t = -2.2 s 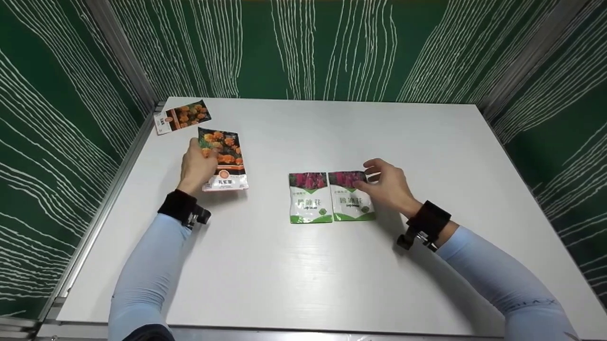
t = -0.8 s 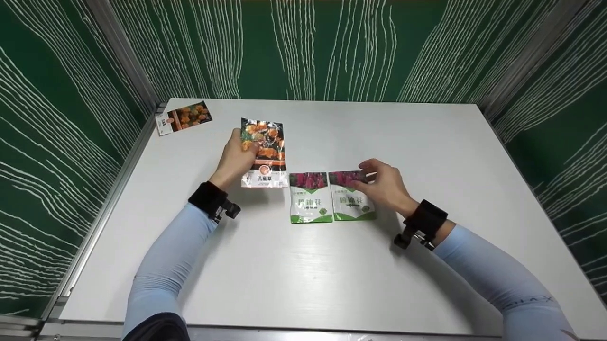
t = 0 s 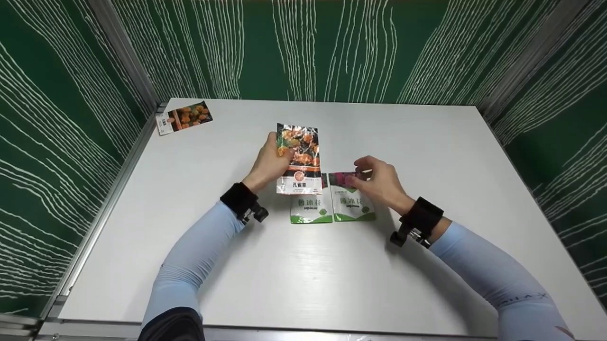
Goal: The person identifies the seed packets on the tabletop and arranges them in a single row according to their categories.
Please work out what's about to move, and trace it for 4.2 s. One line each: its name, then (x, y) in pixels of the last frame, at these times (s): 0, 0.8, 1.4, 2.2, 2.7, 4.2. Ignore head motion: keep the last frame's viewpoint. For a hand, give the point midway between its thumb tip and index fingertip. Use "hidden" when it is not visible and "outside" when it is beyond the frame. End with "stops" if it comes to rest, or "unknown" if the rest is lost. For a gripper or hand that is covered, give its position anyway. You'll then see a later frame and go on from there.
orange marigold seed packet: (299, 158) (326, 165) (338, 172) (349, 172) (369, 172) (396, 185)
left hand: (302, 141) (327, 144) (338, 153) (336, 158) (324, 157) (285, 157)
right hand: (364, 172) (363, 169) (360, 168) (374, 166) (394, 165) (421, 175)

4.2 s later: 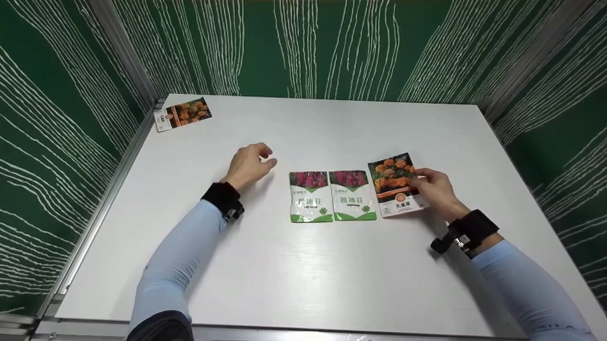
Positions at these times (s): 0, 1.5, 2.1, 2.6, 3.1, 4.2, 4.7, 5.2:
left hand: (285, 155) (260, 147) (247, 142) (231, 137) (222, 136) (219, 122) stops

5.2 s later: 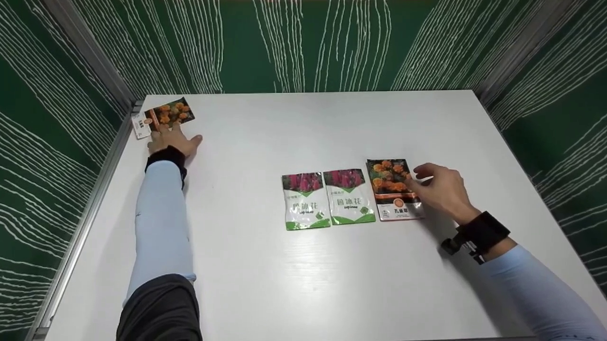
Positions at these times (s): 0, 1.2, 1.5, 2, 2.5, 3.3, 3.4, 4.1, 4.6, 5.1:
orange marigold seed packet: (163, 117) (168, 127) (172, 132) (172, 134) (174, 138) (168, 131) (171, 131) (178, 119) (195, 117) (207, 115)
left hand: (200, 127) (208, 135) (198, 131) (186, 136) (183, 136) (169, 122) (170, 120) (175, 107) (191, 111) (205, 111)

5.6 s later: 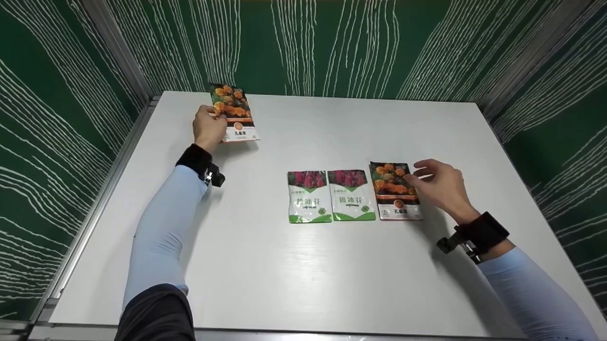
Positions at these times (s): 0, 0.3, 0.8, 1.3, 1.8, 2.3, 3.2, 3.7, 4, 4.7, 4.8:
orange marigold seed packet: (234, 113) (245, 115) (263, 120) (283, 121) (300, 126) (321, 134) (336, 151) (339, 158) (345, 158) (354, 158) (356, 158)
left hand: (232, 112) (243, 114) (261, 118) (280, 118) (298, 122) (321, 130) (335, 147) (336, 157) (336, 161) (324, 163) (322, 163)
right hand: (422, 170) (417, 171) (408, 167) (393, 165) (373, 162) (362, 153) (358, 155) (365, 161) (370, 161) (381, 160) (383, 159)

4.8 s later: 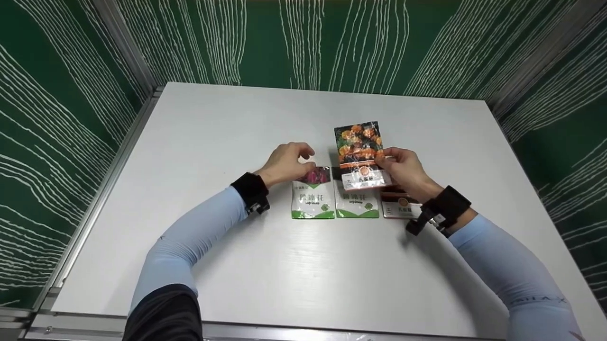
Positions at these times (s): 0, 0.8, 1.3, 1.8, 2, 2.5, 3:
orange marigold seed packet: (361, 155) (383, 160) (405, 167) (428, 172) (436, 174) (448, 178) (447, 185)
left hand: (326, 159) (309, 155) (300, 154) (294, 151) (290, 151) (285, 151) (286, 152)
right hand: (388, 157) (407, 158) (432, 163) (454, 167) (461, 170) (472, 174) (472, 180)

